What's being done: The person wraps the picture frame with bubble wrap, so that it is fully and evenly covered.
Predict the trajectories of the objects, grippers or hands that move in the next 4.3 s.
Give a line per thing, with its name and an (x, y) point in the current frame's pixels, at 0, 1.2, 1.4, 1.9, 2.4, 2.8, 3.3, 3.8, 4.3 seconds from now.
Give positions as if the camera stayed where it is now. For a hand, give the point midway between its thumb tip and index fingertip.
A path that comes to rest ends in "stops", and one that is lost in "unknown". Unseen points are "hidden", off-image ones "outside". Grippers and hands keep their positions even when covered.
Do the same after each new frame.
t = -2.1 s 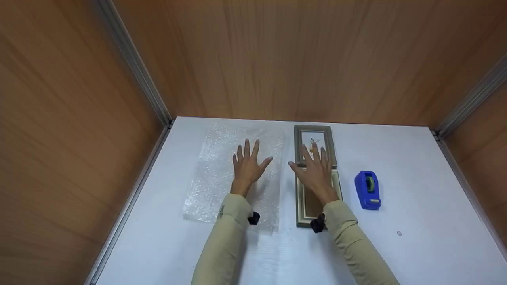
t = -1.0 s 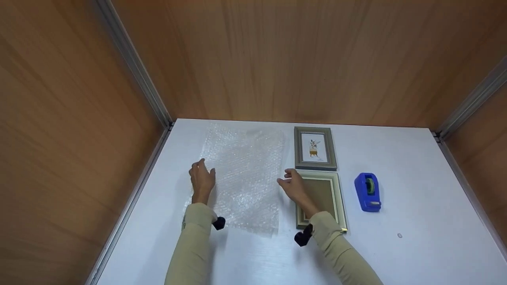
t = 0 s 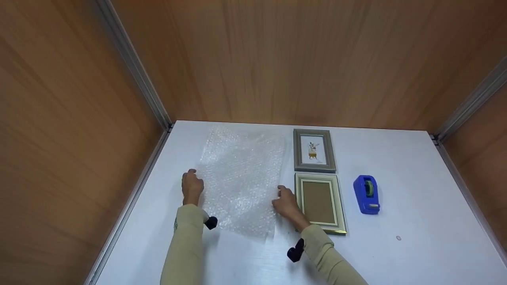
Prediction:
left hand: (192, 175) (195, 171) (194, 171) (194, 165) (211, 156) (227, 155) (246, 162) (266, 174) (277, 181)
right hand: (273, 194) (270, 200) (269, 199) (271, 194) (281, 185) (294, 180) (308, 181) (321, 183) (334, 186)

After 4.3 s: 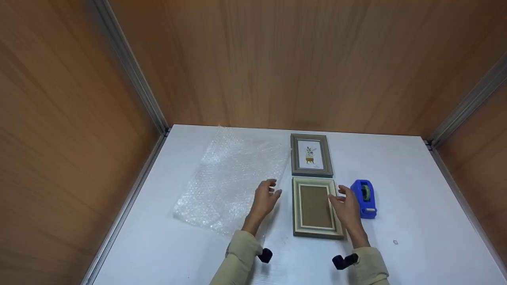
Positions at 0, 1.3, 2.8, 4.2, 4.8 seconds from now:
pale gold picture frame with brown center: (316, 207) (316, 207) (310, 193) (279, 173) (260, 171)
left hand: (275, 185) (291, 204) (284, 191) (254, 175) (235, 175)
right hand: (331, 190) (333, 209) (330, 196) (301, 176) (281, 173)

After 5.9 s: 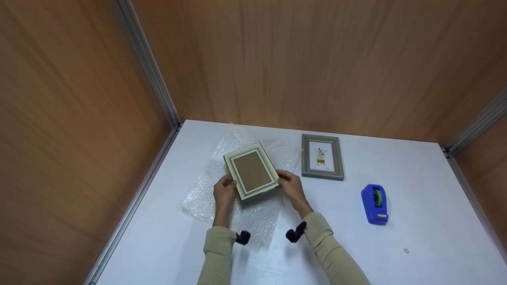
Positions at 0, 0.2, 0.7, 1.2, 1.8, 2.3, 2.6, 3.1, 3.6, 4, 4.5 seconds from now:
right hand: (273, 175) (272, 175) (271, 175) (270, 174) (269, 174) (268, 174) (273, 171) (291, 163) (287, 164) (286, 161) (280, 159)

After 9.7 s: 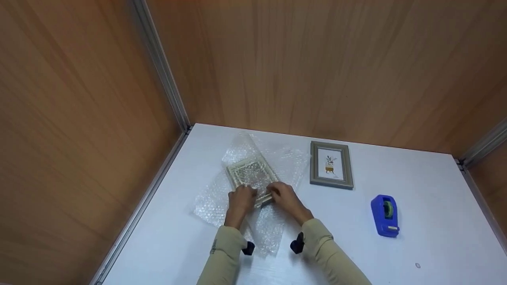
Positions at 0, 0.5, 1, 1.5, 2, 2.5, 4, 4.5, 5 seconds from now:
left hand: (252, 196) (252, 196) (252, 197) (250, 199) (250, 194) (249, 194) (247, 192) (246, 189) (244, 187)
right hand: (265, 190) (268, 199) (274, 210) (278, 217) (272, 218) (268, 206) (260, 187) (267, 189) (268, 188)

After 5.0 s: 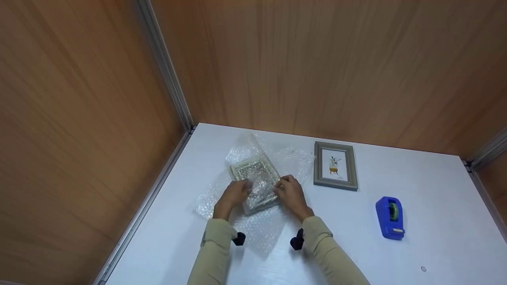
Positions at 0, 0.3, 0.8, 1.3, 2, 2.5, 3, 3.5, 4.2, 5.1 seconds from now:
left hand: (248, 188) (246, 185) (247, 183) (247, 183) (242, 169) (229, 157) unknown
right hand: (271, 189) (271, 189) (267, 187) (257, 193) stops

